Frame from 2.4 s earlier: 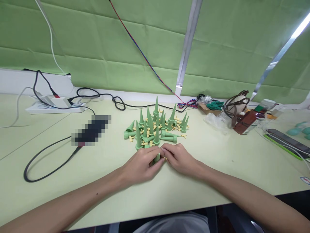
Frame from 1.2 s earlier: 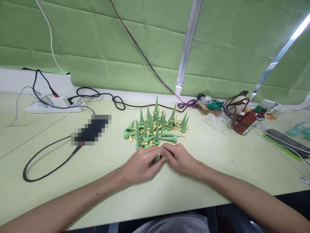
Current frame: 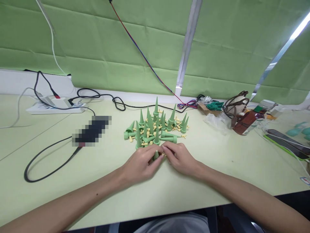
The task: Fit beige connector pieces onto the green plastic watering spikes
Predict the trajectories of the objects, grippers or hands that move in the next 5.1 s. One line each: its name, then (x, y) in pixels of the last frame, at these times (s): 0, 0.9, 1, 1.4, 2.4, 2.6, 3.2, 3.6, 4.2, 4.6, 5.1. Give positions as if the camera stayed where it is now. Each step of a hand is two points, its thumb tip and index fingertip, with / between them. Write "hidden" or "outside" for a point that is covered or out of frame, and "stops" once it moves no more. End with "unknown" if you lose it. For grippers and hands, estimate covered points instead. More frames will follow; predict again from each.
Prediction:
green plastic watering spike: (156, 155) (154, 152) (155, 153) (153, 150) (153, 151) (154, 152) (154, 151) (156, 155) (156, 152) (159, 153) (170, 146)
beige connector piece: (163, 154) (162, 149) (162, 151) (160, 147) (161, 148) (161, 150) (161, 149) hidden hidden hidden hidden
left hand: (162, 156)/(165, 155) (159, 152)/(162, 153) (160, 153)/(163, 153) (158, 150)/(160, 151) (159, 151)/(160, 153) (160, 152)/(159, 157) (159, 151)/(160, 155) (158, 154)/(160, 156) (159, 154)/(158, 158) (159, 160)/(166, 149) (162, 157)/(164, 146)
right hand: (163, 148)/(165, 156) (164, 147)/(160, 150) (164, 147)/(160, 150) (163, 147)/(161, 151) (163, 146)/(162, 153) (163, 147)/(165, 156) (163, 147)/(161, 152) (162, 147)/(161, 154) (159, 154)/(160, 152) (160, 156)/(166, 160) (171, 146)/(175, 153)

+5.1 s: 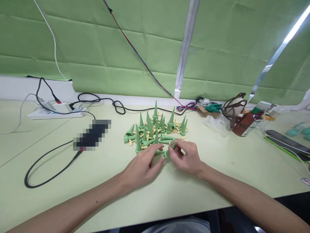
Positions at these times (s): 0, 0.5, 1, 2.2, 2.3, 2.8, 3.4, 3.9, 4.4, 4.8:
green plastic watering spike: (170, 149) (186, 129) (179, 130) (176, 130) stops
green plastic watering spike: (166, 142) (166, 142) (166, 142) (166, 142) (166, 142) (169, 143) (172, 138) (161, 146) (161, 150) (155, 146)
left hand: (162, 160)/(164, 149) (157, 153)/(159, 146) (157, 153)/(159, 146) (158, 154)/(161, 149) (157, 154)/(161, 149) (157, 155)/(161, 150) (157, 155)/(161, 151) (162, 155)/(160, 157) (161, 151)/(161, 158) (158, 147)/(158, 149)
right hand: (171, 149)/(175, 156) (187, 126)/(192, 134) (177, 129)/(183, 136) (171, 142)/(167, 139) (171, 142)/(167, 139) (170, 144)/(168, 143) (171, 136)/(171, 140) (166, 148)/(162, 149) (162, 157)/(158, 146) (165, 149)/(162, 144)

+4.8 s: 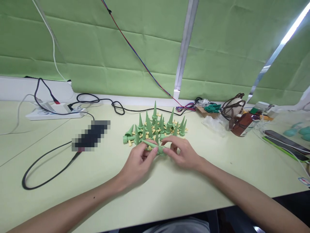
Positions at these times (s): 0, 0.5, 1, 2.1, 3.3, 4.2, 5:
green plastic watering spike: (155, 147) (162, 157) (162, 157) (157, 157) (154, 156) (151, 149) (152, 146)
beige connector piece: hidden hidden hidden (182, 137) (169, 146) hidden (165, 144)
left hand: (157, 148)/(158, 150) (162, 162)/(158, 167) (161, 163)/(157, 168) (158, 164)/(162, 160) (156, 160)/(159, 160) (153, 142)/(154, 149) (152, 142)/(154, 145)
right hand: (164, 149)/(162, 145) (179, 138)/(179, 139) (180, 141)/(180, 137) (183, 138)/(183, 138) (171, 149)/(169, 151) (167, 151)/(161, 152) (166, 146)/(163, 147)

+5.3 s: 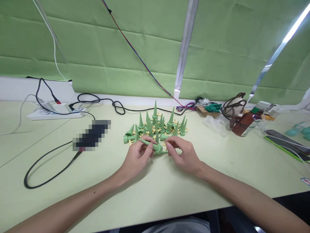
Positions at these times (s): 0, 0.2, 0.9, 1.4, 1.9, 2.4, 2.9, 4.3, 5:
green plastic watering spike: (153, 146) (153, 147) (154, 148) (155, 150) (154, 150) (153, 148) (153, 148) (158, 153) (160, 151)
beige connector piece: (165, 144) (164, 146) (162, 148) (162, 150) (162, 150) (161, 149) (162, 150) hidden (166, 147)
left hand: (154, 142)/(156, 146) (154, 143)/(156, 147) (155, 145)/(158, 149) (156, 147)/(159, 152) (156, 147)/(158, 151) (154, 145)/(156, 148) (154, 147)/(156, 148) (161, 158)/(167, 150) (155, 148)/(154, 166)
right hand: (168, 144)/(165, 146) (167, 145)/(164, 147) (165, 147)/(163, 149) (165, 147)/(162, 150) (164, 147)/(163, 152) (165, 149)/(160, 149) (164, 152)/(160, 151) (166, 148)/(165, 154) (169, 146)/(167, 153)

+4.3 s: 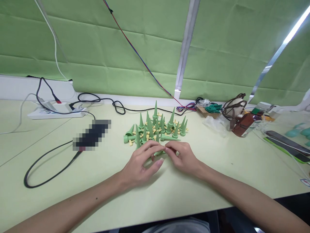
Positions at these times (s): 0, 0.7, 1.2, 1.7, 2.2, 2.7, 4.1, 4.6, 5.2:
green plastic watering spike: (158, 153) (160, 151) (161, 152) (161, 153) (163, 157) stops
left hand: (161, 159)/(167, 150) (156, 148)/(154, 166) (157, 150)/(159, 166) (158, 149)/(160, 165) (160, 152)/(152, 168) (161, 152)/(152, 166) (162, 154)/(156, 157) (163, 153)/(154, 158) (162, 153)/(158, 154)

